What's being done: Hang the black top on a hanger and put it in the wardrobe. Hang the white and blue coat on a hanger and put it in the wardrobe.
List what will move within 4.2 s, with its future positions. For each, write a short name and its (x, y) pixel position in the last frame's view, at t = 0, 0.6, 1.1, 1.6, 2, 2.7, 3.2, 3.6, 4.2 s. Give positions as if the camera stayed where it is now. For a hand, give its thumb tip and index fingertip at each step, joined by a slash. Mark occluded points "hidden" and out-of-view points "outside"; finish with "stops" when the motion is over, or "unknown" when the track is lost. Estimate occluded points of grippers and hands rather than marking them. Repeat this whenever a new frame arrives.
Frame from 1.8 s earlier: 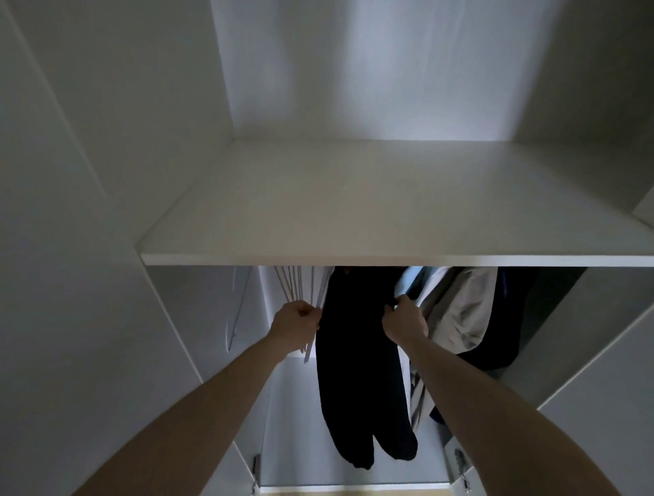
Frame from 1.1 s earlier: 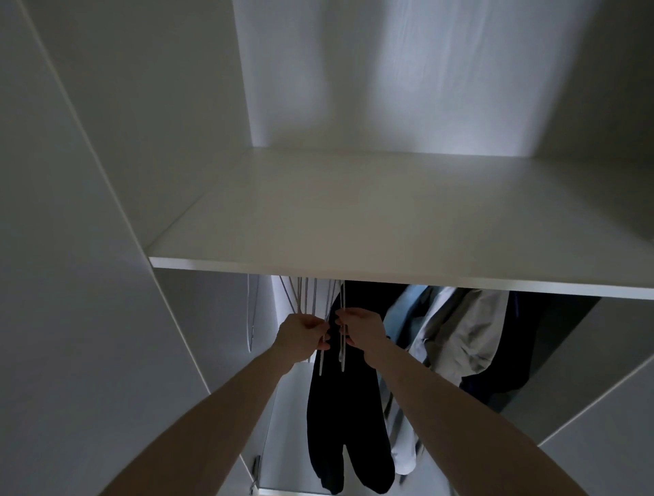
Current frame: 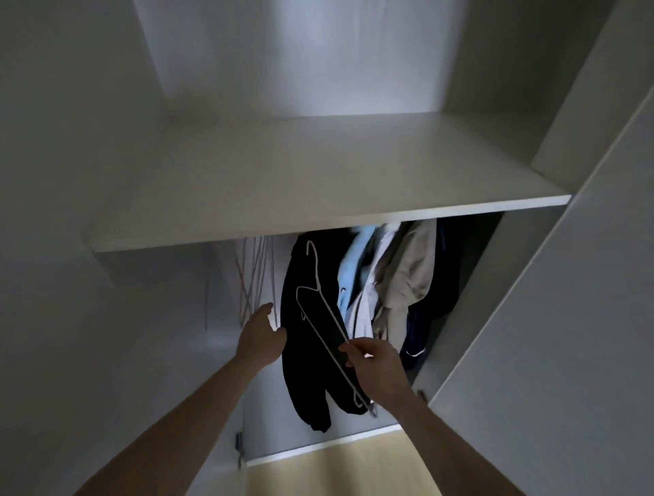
white wire hanger: (329, 325) outside hidden hidden hidden hidden hidden hidden hidden
left hand: (280, 330)/(271, 306) (409, 493)/(420, 463) unknown
right hand: (350, 345)/(340, 352) outside unknown

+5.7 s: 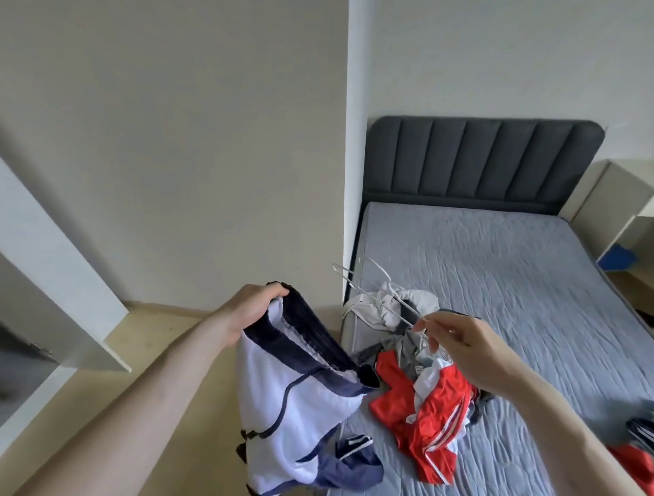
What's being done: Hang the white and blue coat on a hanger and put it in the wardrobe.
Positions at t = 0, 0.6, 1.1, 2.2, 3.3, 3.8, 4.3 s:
white wire hanger: (393, 305) (396, 311) (382, 272) (488, 278) (324, 305) (366, 239) (389, 242)
white and navy zip jacket: (296, 394) (277, 359) (340, 324) (391, 347) (287, 360) (343, 371) (378, 357)
left hand: (287, 291)/(287, 307) (273, 253)/(273, 264) (352, 173)/(346, 197) (282, 351)/(285, 359) (229, 258)/(241, 257) (291, 336)/(300, 354) (363, 371)/(366, 364)
right hand: (429, 321)/(415, 333) (418, 311)/(425, 322) (354, 274)/(375, 288) (458, 278)/(465, 285) (298, 326)/(332, 327) (337, 268)/(369, 267) (381, 259)/(402, 260)

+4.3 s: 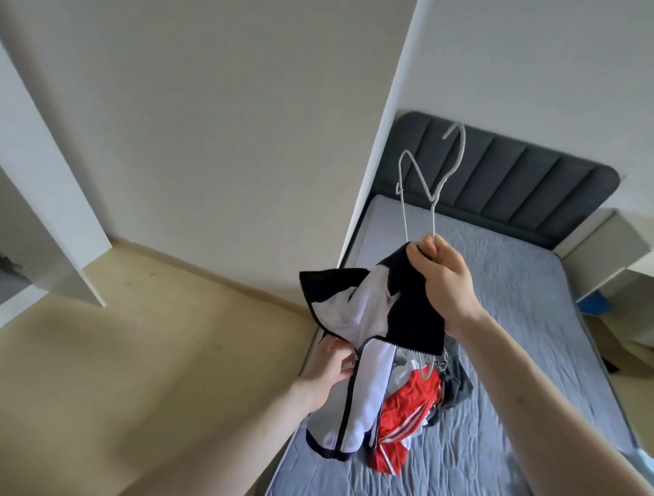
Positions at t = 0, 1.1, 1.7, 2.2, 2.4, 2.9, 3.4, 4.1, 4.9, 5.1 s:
white wire hanger: (421, 237) (413, 235) (416, 237) (431, 277) (426, 269) (407, 258) (399, 252) (413, 257) (402, 173) (369, 179)
white and navy zip jacket: (368, 348) (359, 345) (384, 358) (313, 316) (267, 295) (278, 266) (345, 285) (315, 261) (279, 268) (270, 270)
left hand: (354, 357)/(358, 352) (337, 325)/(317, 314) (347, 317)/(342, 318) (316, 190)/(304, 210) (298, 172)/(292, 190) (293, 140)/(277, 155) (380, 119)/(365, 142) (371, 173)/(363, 179) (343, 77)/(338, 90) (306, 87)/(297, 104)
right hand: (407, 252)/(431, 258) (402, 258)/(424, 264) (429, 263)/(458, 266) (460, 272)/(449, 285) (469, 259)/(454, 272) (449, 250)/(435, 267) (426, 248)/(419, 276) (452, 244)/(426, 266) (287, 303)/(296, 322) (349, 292)/(344, 288)

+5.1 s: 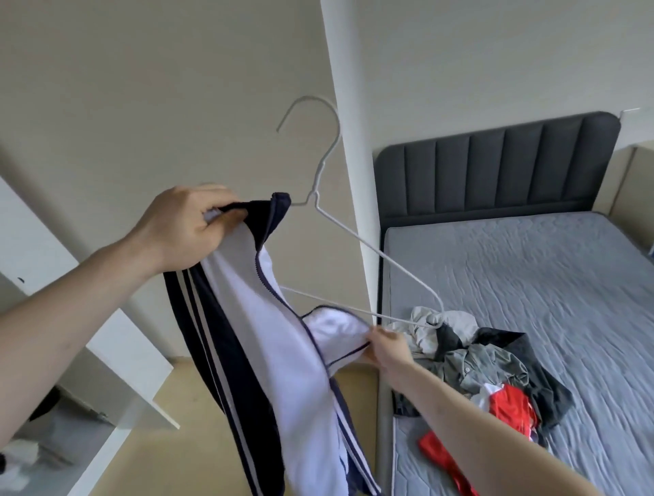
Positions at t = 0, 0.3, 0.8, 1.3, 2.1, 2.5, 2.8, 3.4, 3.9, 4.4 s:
white wire hanger: (319, 251) (302, 261) (313, 228) (334, 215) (343, 231) (362, 225) (365, 225) (360, 227) (378, 231) (405, 259)
white and navy zip jacket: (276, 353) (314, 331) (345, 313) (347, 321) (345, 319) (365, 334) (362, 327) (368, 320) (389, 335) (407, 363)
left hand: (240, 210)/(241, 222) (225, 235)/(221, 244) (255, 224)/(252, 236) (264, 208)/(268, 213) (287, 228)/(289, 235) (323, 215)/(327, 203) (325, 340)/(324, 336) (384, 358)/(387, 359) (374, 363)/(379, 371) (344, 353)/(350, 370)
right hand: (367, 342)/(360, 340) (431, 264)/(416, 255) (377, 210)/(365, 206) (383, 213)/(406, 201) (381, 230)/(396, 242) (375, 220)/(397, 236) (380, 224)/(403, 239) (372, 221)/(378, 225) (394, 237)/(406, 238) (413, 284)/(402, 274)

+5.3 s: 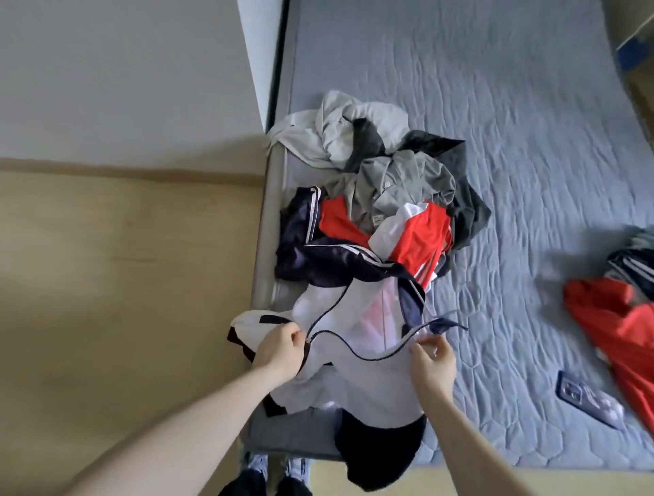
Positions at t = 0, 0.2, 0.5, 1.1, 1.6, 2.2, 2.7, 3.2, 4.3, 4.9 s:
white wire hanger: (421, 312) (422, 331) (412, 339) (412, 339) (412, 339) (412, 339) (412, 339) (412, 339) (414, 328) (296, 270)
white and navy zip jacket: (347, 348) (346, 341) (341, 340) (333, 334) (333, 330) (333, 329) (334, 332) (333, 331) (343, 334) (289, 341)
left hand: (298, 331)/(295, 348) (316, 344)/(309, 359) (321, 349)/(315, 360) (289, 379)/(294, 374) (277, 360)/(296, 355) (281, 344)/(283, 346) (272, 351)/(278, 358) (259, 351)/(266, 355) (291, 335)/(310, 325) (129, 247)/(119, 158)
right hand: (416, 347)/(415, 342) (409, 381)/(417, 366) (342, 368)/(343, 358) (311, 352)/(329, 351) (315, 349)/(312, 360) (328, 339)/(332, 351) (333, 348)/(331, 352) (361, 337)/(357, 342) (398, 368)/(395, 386) (380, 334)/(424, 372)

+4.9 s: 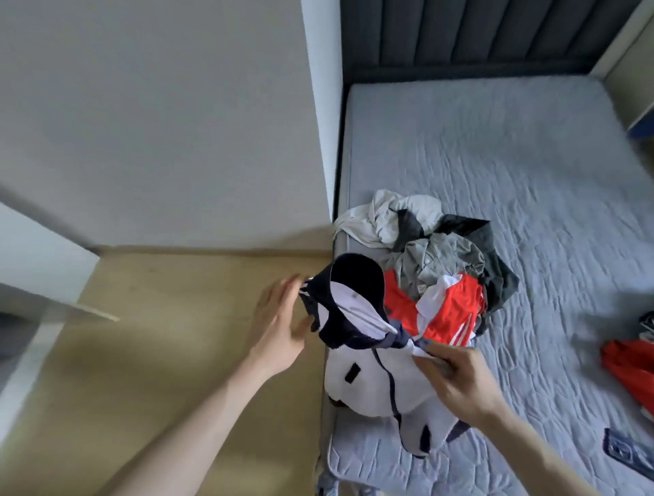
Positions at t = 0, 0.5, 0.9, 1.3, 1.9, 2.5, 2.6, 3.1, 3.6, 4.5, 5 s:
white wire hanger: (380, 327) (76, 327) outside hidden outside outside outside outside outside outside hidden
white and navy zip jacket: (378, 358) (115, 411) outside outside outside outside outside outside outside outside outside
left hand: (306, 317)/(303, 280) outside outside outside outside outside outside outside outside outside outside
right hand: (417, 354)/(439, 374) (197, 307)/(245, 315) outside outside outside outside outside outside outside outside outside

